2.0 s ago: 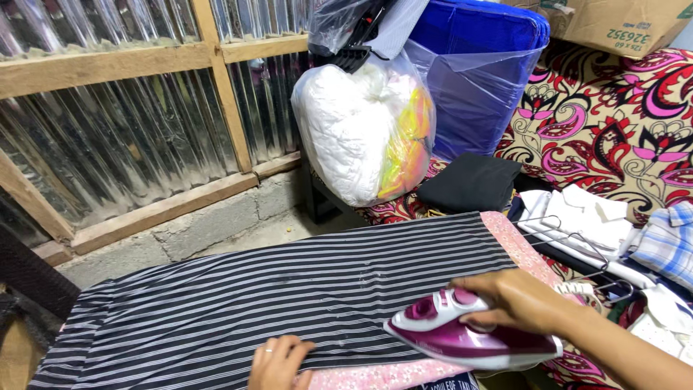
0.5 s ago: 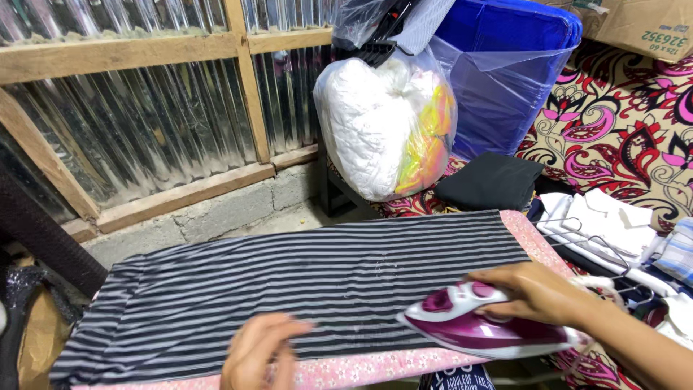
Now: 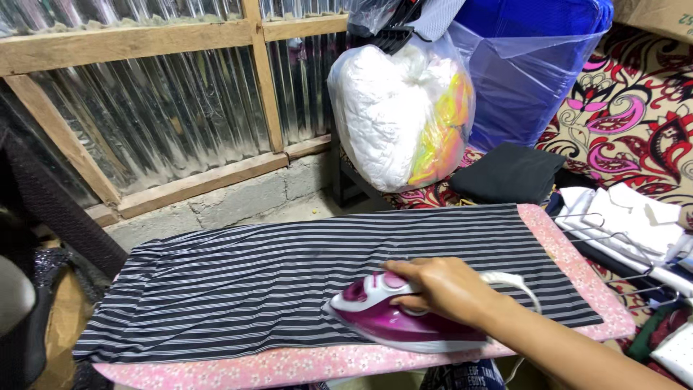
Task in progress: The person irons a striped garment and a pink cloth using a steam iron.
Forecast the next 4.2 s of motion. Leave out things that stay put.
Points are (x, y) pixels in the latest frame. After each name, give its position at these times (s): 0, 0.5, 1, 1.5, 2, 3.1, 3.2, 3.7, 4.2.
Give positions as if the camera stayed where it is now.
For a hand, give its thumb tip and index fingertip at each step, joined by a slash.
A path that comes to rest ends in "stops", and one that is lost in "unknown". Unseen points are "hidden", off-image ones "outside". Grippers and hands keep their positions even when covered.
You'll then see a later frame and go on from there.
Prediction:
purple and white steam iron: (406, 314) (500, 292) (382, 268) (536, 254) (409, 278) (257, 354) (280, 349) (371, 319) (211, 298)
left hand: (323, 331)/(338, 313) (260, 291)/(249, 270) (255, 291)/(237, 271) (252, 292)/(233, 272) (206, 297)/(183, 275) (90, 311)/(77, 315) (96, 314)/(82, 317) (202, 317)/(193, 313) (246, 380)/(241, 366)
right hand: (398, 305)/(385, 262) (480, 269)/(490, 236) (368, 240)/(376, 215) (522, 223)/(542, 208) (396, 269)/(396, 235) (248, 348)/(232, 306) (273, 340)/(255, 298) (356, 304)/(356, 259) (190, 283)/(194, 255)

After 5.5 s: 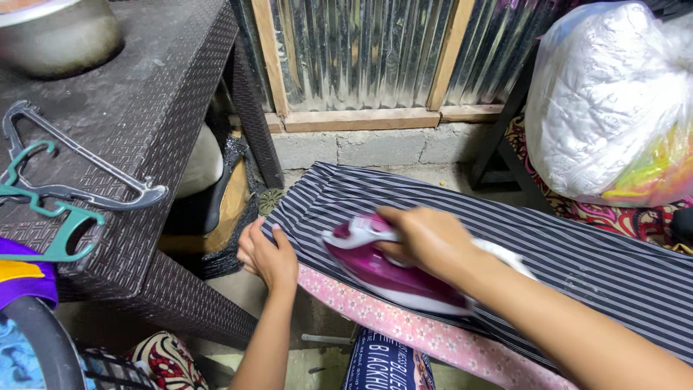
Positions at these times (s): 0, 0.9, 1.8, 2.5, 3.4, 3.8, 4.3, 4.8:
purple and white steam iron: (395, 266) (479, 241) (462, 224) outside (533, 316) outside outside outside
black and white striped trousers: (498, 260) (539, 296) (545, 282) stops
left hand: (277, 231)/(263, 222) (279, 227)/(257, 215) (364, 223)/(343, 202) (359, 226)/(340, 203) (358, 226)/(340, 203) (357, 228)/(340, 203) (434, 270)/(432, 243) outside
right hand: (382, 250)/(380, 209) (466, 211)/(482, 185) (453, 201)/(467, 179) outside (529, 307)/(516, 254) outside outside outside

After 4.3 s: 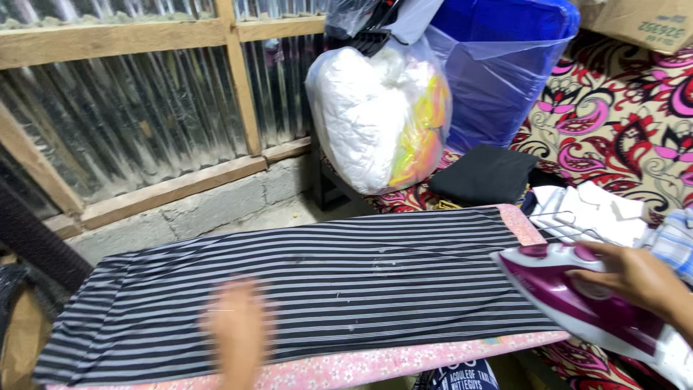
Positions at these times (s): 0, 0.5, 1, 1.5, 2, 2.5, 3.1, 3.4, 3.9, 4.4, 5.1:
purple and white steam iron: (583, 300) (507, 282) (524, 270) (557, 302) (624, 271) (598, 271) (589, 254) stops
black and white striped trousers: (303, 287) (303, 287) (303, 287) (303, 287) (303, 287) (303, 287) (340, 290) (337, 296) (338, 328) (338, 323) (330, 324)
left hand: (269, 310)/(258, 286) (402, 366)/(407, 355) (401, 367)/(406, 355) (400, 366)/(407, 354) (397, 365)/(403, 351) (329, 318)/(332, 304) (137, 293)/(87, 304) (125, 297)/(94, 307) outside (271, 266)/(257, 261) (324, 245)/(311, 232)
right hand: (573, 276)/(581, 245) (498, 260)/(503, 228) (518, 250)/(526, 222) (549, 283)/(559, 247) (610, 245)/(633, 231) (582, 245)/(611, 234) (514, 249)/(530, 250) (539, 262)/(551, 266) (583, 299)/(599, 297) (522, 283)/(536, 267) (522, 280)/(528, 274)

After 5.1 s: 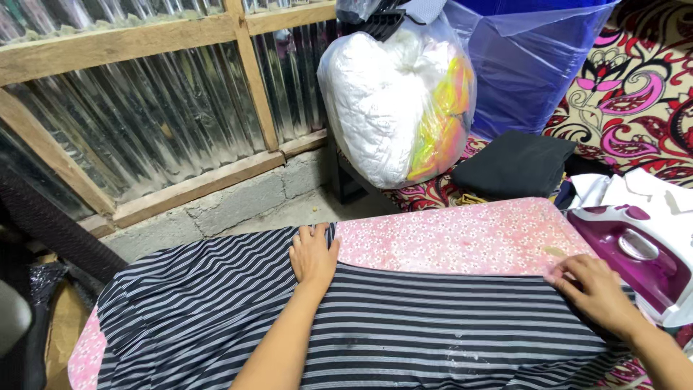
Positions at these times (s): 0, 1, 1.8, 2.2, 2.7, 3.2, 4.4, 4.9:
purple and white steam iron: (636, 257) (662, 239) (432, 290) (615, 307) (565, 316) (405, 318) (345, 326) (176, 360)
black and white striped trousers: (346, 323) (349, 316) (336, 318) (336, 318) (336, 318) (336, 318) (298, 336) (308, 332)
left hand: (339, 242)/(327, 229) (344, 266)/(340, 261) (336, 253)/(334, 236) (333, 253)/(334, 239) (334, 254)/(336, 241) (286, 256)/(285, 240) (127, 298)/(117, 299) (140, 302)/(122, 314)
right hand: (555, 280)/(563, 274) (650, 239)/(679, 223) (437, 275)/(428, 238) (640, 298)/(631, 258) (579, 309)/(557, 267) (414, 301)/(400, 258) (371, 304)/(349, 259) (224, 325)/(210, 303)

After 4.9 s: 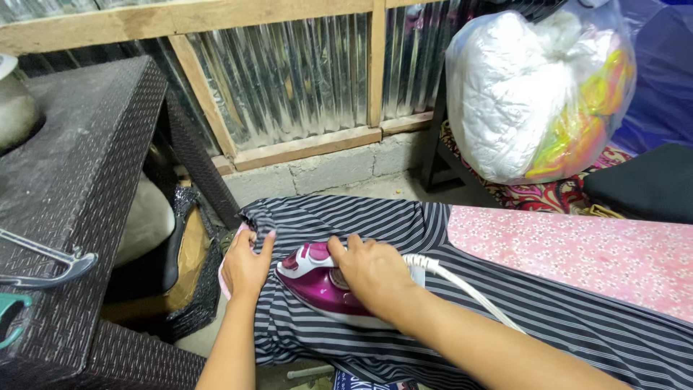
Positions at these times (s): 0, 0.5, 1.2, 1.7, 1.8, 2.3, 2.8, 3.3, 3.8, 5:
purple and white steam iron: (344, 282) (525, 295) (389, 287) (663, 340) (691, 352) (583, 306) outside outside outside outside
black and white striped trousers: (417, 298) (422, 300) (445, 294) (451, 298) (478, 302) (478, 302) (478, 302) (478, 302) (470, 291) (490, 283)
left hand: (271, 233)/(254, 239) (272, 234)/(256, 237) (271, 235)/(255, 237) (283, 229)/(256, 211) (309, 228)/(288, 206) (463, 278)/(453, 252) (461, 278)/(450, 252) (460, 259)/(451, 243) (443, 207)/(432, 200) (552, 324)/(557, 322)
right hand: (353, 269)/(344, 247) (545, 275)/(541, 249) (386, 269)/(380, 248) (658, 318)/(671, 286) (685, 332)/outside (600, 284)/(587, 262) outside outside outside (646, 230)/(649, 226)

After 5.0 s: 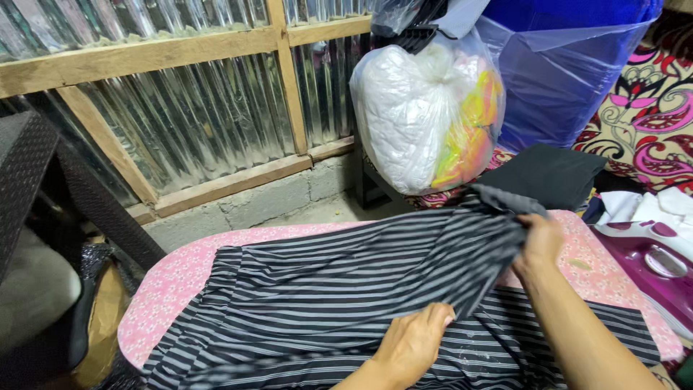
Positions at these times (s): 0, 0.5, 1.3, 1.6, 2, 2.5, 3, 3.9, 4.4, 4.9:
black and white striped trousers: (363, 298) (395, 301) (372, 291) (377, 284) (379, 286) (353, 284) (387, 274) (507, 238) (506, 246) (490, 252)
left hand: (440, 321)/(444, 318) (261, 255)/(240, 240) (120, 222)/(129, 226) (101, 217)/(114, 221) (231, 260)/(217, 252) (356, 328)/(358, 315) (455, 247)/(451, 237) (561, 198)/(552, 195) (557, 207)/(548, 203) (558, 208)/(540, 202)
right hand: (519, 217)/(521, 212) (595, 266)/(605, 269) (609, 255)/(603, 241) (616, 210)/(634, 210) (597, 279)/(619, 269) (641, 360)/(649, 354) (581, 276)/(593, 275) (628, 286)/(631, 287) (638, 303)/(646, 310) (627, 331)/(646, 341)

